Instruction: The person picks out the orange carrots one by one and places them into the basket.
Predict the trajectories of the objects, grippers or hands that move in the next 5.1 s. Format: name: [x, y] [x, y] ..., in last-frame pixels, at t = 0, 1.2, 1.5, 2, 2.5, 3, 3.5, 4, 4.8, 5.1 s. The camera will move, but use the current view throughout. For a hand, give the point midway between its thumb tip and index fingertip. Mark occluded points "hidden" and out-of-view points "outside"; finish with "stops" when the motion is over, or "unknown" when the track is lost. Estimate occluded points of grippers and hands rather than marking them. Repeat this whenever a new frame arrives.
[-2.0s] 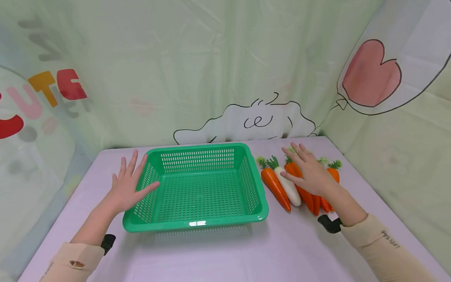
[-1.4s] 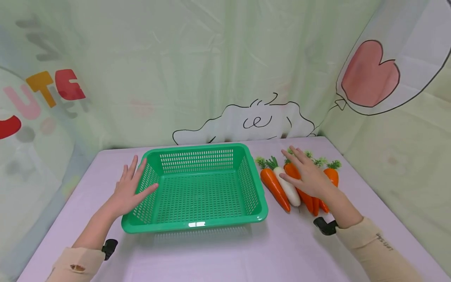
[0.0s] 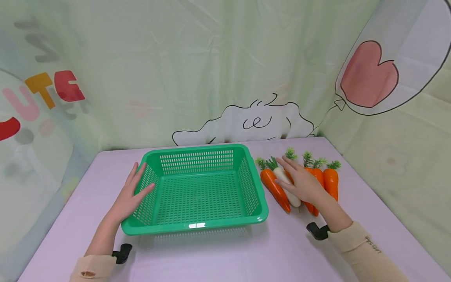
orange toy carrot: [274, 187] [274, 187] [274, 187] [274, 187] [270, 188] [268, 189] [268, 190] [270, 188] [279, 179] [281, 177]
right hand: [286, 169] [279, 174] [278, 175] [274, 178] [272, 182] [272, 184] [271, 184] [276, 180] [285, 168] [287, 165]

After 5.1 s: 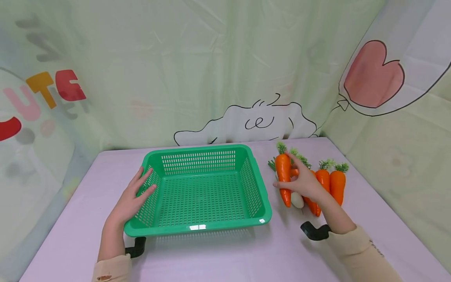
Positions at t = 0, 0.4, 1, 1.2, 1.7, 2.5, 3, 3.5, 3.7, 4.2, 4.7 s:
orange toy carrot: [284, 178] [284, 175] [278, 173] [276, 171] [267, 167] [239, 162] [230, 159] [213, 157] [207, 158] [196, 163] [189, 170]
right hand: [291, 166] [289, 162] [283, 159] [281, 158] [271, 154] [244, 150] [233, 147] [217, 147] [211, 149] [200, 155] [193, 162]

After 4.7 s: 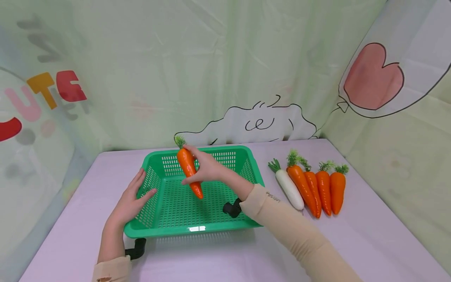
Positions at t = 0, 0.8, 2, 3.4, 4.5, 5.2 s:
orange toy carrot: [190, 171] [184, 180] [182, 195] [178, 204] [186, 202] [186, 202]
right hand: [193, 163] [187, 174] [186, 190] [189, 193] [188, 181] [196, 172]

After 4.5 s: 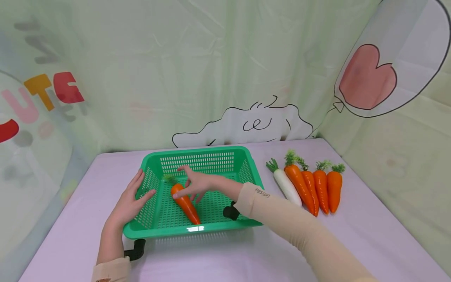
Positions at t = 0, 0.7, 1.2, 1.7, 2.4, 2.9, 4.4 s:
right hand: [187, 181] [195, 172] [204, 166] [217, 161] [241, 158] [257, 160] [293, 163]

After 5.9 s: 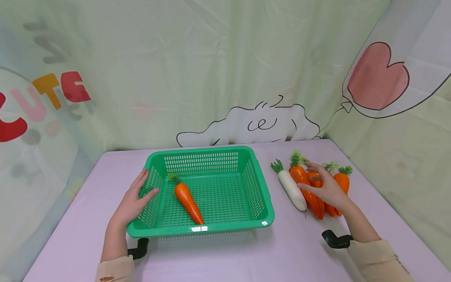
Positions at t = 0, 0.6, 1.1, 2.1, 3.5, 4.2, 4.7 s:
orange toy carrot: [305, 188] [304, 188] [304, 189] [303, 186] [289, 177] [270, 174] [258, 171]
right hand: [312, 173] [310, 176] [308, 178] [310, 172] [295, 162] [275, 158] [263, 156]

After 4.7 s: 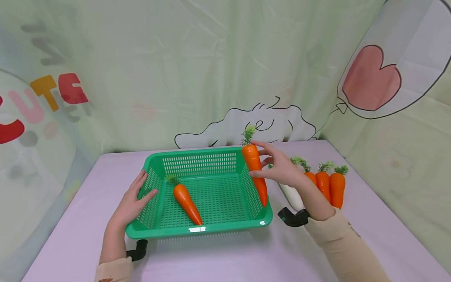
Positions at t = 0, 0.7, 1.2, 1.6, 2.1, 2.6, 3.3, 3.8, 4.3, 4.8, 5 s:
orange toy carrot: [256, 172] [242, 169] [227, 168] [215, 174] [206, 179] [200, 187] [197, 195] [194, 199] stops
right hand: [261, 157] [246, 155] [230, 156] [218, 162] [209, 169] [203, 178] [200, 187] [198, 190] [197, 190] [197, 180] [199, 174]

